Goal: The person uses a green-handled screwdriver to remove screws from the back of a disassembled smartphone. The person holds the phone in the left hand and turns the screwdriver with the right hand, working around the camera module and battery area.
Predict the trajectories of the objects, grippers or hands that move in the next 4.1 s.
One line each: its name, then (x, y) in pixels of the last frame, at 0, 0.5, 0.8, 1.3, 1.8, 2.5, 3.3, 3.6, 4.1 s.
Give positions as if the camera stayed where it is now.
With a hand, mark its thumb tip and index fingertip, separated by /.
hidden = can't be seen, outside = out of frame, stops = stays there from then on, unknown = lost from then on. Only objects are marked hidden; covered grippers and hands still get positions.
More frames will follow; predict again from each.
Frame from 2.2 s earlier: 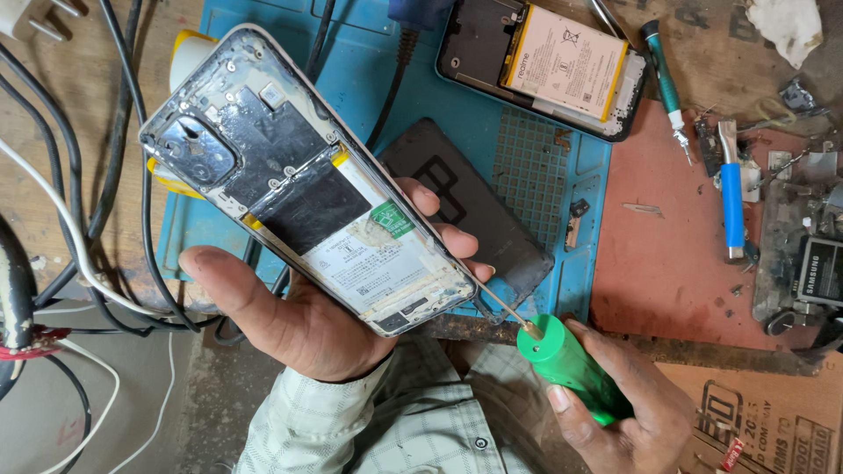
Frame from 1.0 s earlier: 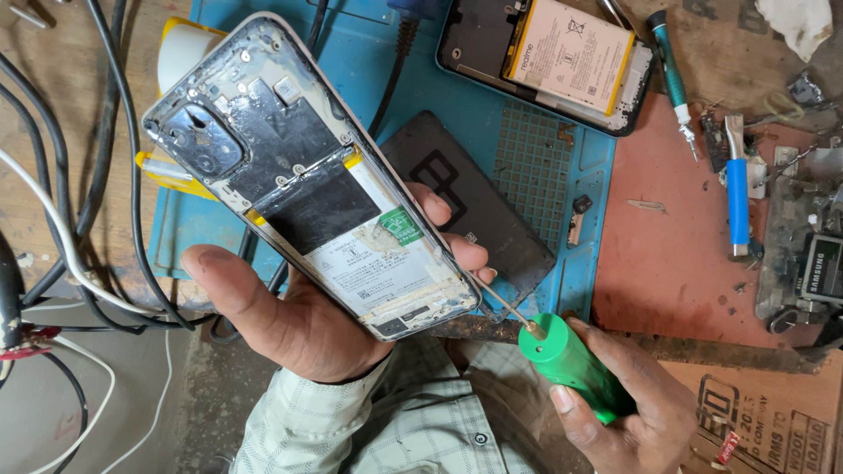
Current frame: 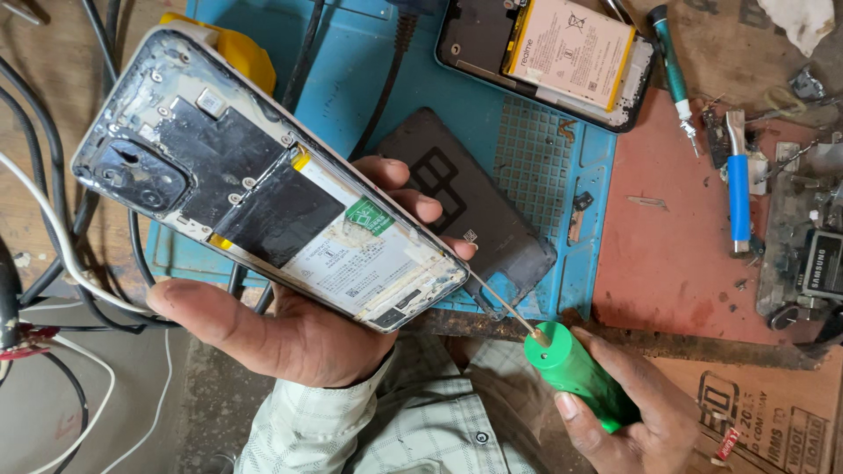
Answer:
opened smartphone with white-labelled battery: (274, 192) (284, 190) (296, 187) (297, 186) (310, 186) (325, 190) (299, 189) (290, 187) (312, 191)
green-handled screwdriver tool: (570, 366) (558, 363) (559, 359) (557, 356) (559, 358) (554, 354) (551, 356) (552, 364) (598, 348)
left hand: (127, 310)/(340, 178) (139, 298)/(340, 176) (153, 282)/(363, 183) (156, 277)/(368, 186) (156, 276)/(383, 190) (180, 278)/(400, 204) (152, 281)/(382, 189) (147, 287)/(371, 194) (197, 234)/(368, 169)
right hand: (571, 391)/(590, 335) (554, 387)/(577, 327) (558, 379)/(580, 321) (553, 383)/(580, 323) (557, 384)/(575, 321) (552, 381)/(569, 317) (550, 387)/(567, 322) (556, 391)/(570, 326) (599, 381)/(620, 312)

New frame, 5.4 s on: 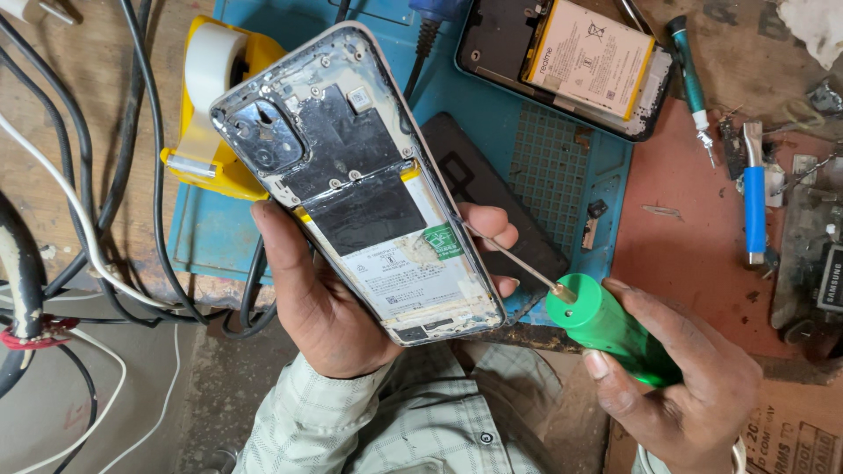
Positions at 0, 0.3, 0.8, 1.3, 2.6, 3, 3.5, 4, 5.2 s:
opened smartphone with white-labelled battery: (358, 195) (361, 195) (369, 200) (378, 205) (399, 220) (405, 226) (417, 233) (420, 239) (464, 248)
green-handled screwdriver tool: (599, 321) (598, 317) (599, 315) (598, 311) (619, 299) (622, 300) (633, 291) (640, 284) (734, 283)
left hand: (245, 217)/(421, 176) (249, 214)/(423, 172) (252, 215)/(428, 171) (258, 215)/(436, 172) (275, 212)/(457, 166) (283, 205)/(467, 170) (299, 217)/(468, 196) (300, 212)/(477, 190) (350, 220)/(503, 202)
right hand: (599, 348)/(633, 290) (595, 344)/(633, 285) (594, 339)/(635, 280) (595, 338)/(633, 273) (610, 324)/(658, 264) (618, 324)/(663, 268) (627, 318)/(673, 262) (631, 308)/(658, 241) (703, 313)/(711, 258)

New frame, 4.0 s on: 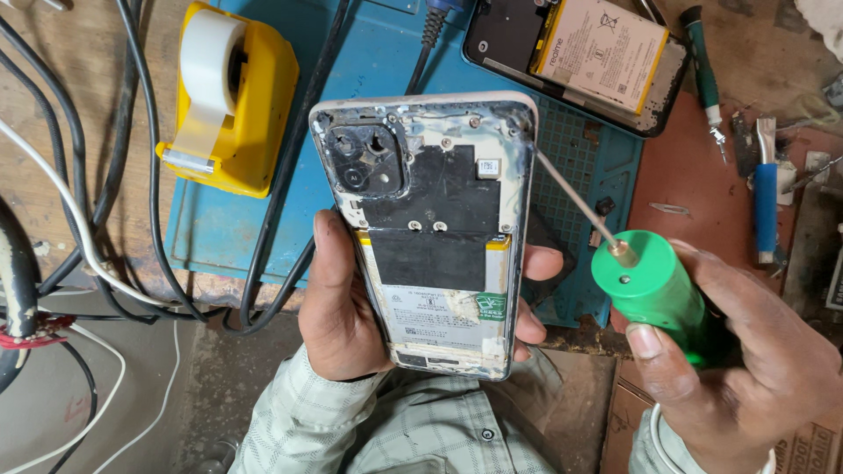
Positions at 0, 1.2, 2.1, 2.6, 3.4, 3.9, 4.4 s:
opened smartphone with white-labelled battery: (432, 240) (477, 249) (505, 273) (501, 275) (397, 317) (389, 320) (388, 318)
green-handled screwdriver tool: (652, 287) (747, 286) (826, 265) (833, 243) (630, 287) (616, 297) (630, 299)
left hand: (311, 211)/(489, 189) (362, 220)/(516, 202) (405, 255)/(539, 255) (409, 260)/(538, 255) (323, 309)/(504, 210) (320, 303)/(502, 211) (323, 306)/(494, 206)
right hand: (644, 311)/(671, 243) (715, 316)/(723, 261) (792, 299)/(795, 250) (766, 313)/(795, 251) (627, 315)/(663, 248) (613, 328)/(646, 262) (625, 334)/(660, 269)

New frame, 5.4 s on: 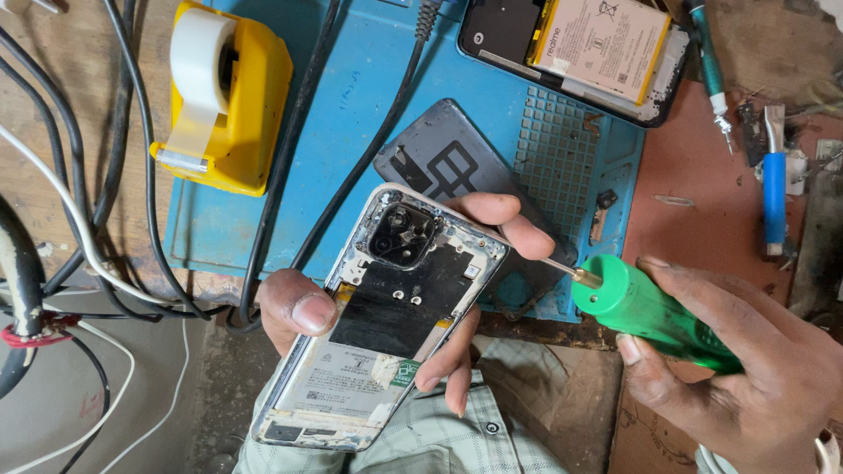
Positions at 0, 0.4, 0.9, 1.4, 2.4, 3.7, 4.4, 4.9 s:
opened smartphone with white-labelled battery: (382, 320) (379, 324) (382, 328) (379, 326) (381, 324) (379, 320) (433, 360) (427, 216)
green-handled screwdriver tool: (632, 300) (619, 296) (613, 291) (607, 286) (614, 290) (633, 302) (613, 295) (645, 272)
left hand: (311, 302)/(501, 206) (308, 306)/(494, 217) (313, 303)/(517, 215) (305, 301)/(514, 208) (314, 299)/(523, 213) (316, 314)/(500, 205) (442, 317)/(538, 208) (253, 255)/(395, 97)
right hand: (625, 342)/(661, 267) (613, 337)/(650, 260) (614, 328)/(650, 253) (605, 322)/(646, 250) (610, 326)/(654, 251) (630, 339)/(665, 267) (554, 341)/(588, 271) (554, 293)/(595, 250)

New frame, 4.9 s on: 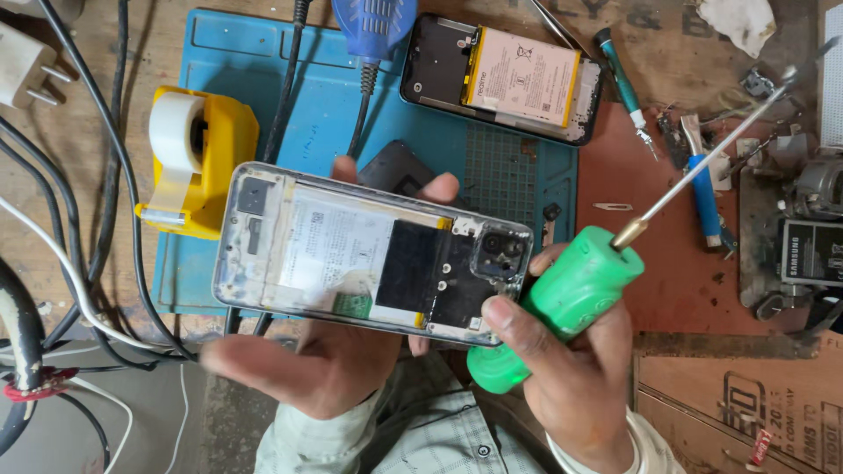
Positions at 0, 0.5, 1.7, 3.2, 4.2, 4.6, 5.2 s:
opened smartphone with white-labelled battery: (371, 255) (297, 253) (292, 254) (289, 244) (298, 235) (299, 238) (286, 237)
green-handled screwdriver tool: (580, 284) (572, 360) (550, 374) (545, 372) (554, 366) (554, 363) (568, 368)
left hand: (199, 312)/(333, 155) (201, 298)/(274, 173) (195, 307)/(267, 179) (205, 296)/(292, 168) (229, 273)/(324, 159) (234, 282)/(320, 159) (216, 300)/(320, 161)
right hand: (502, 313)/(536, 269) (572, 388)/(584, 313) (555, 397)/(571, 338) (552, 403)/(555, 336) (557, 395)/(565, 326) (560, 393)/(567, 325) (581, 401)/(591, 330)

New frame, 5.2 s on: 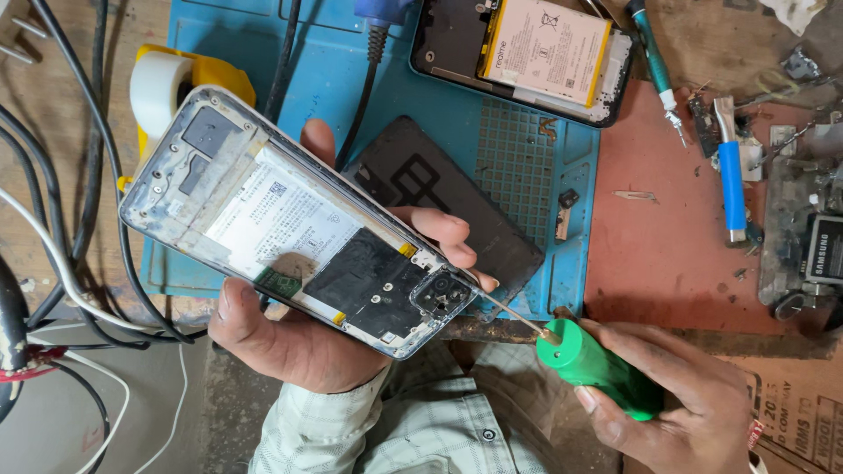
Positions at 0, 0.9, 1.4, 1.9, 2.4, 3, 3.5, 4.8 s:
opened smartphone with white-labelled battery: (298, 221) (296, 226) (290, 229) (309, 222) (305, 227) (317, 227) (317, 229) (329, 231)
green-handled screwdriver tool: (585, 362) (585, 358) (585, 357) (583, 354) (591, 357) (580, 358) (571, 356) (564, 349)
left hand: (223, 290)/(334, 138) (213, 293)/(319, 156) (207, 299)/(303, 164) (236, 289)/(339, 150) (233, 275)/(321, 118) (246, 294)/(346, 152) (251, 293)/(353, 129) (273, 296)/(376, 141)
right hand: (597, 396)/(610, 324) (585, 384)/(604, 315) (587, 386)/(601, 316) (583, 382)/(601, 316) (598, 390)/(608, 320) (585, 388)/(596, 316) (571, 383)/(583, 313) (568, 377)/(580, 310)

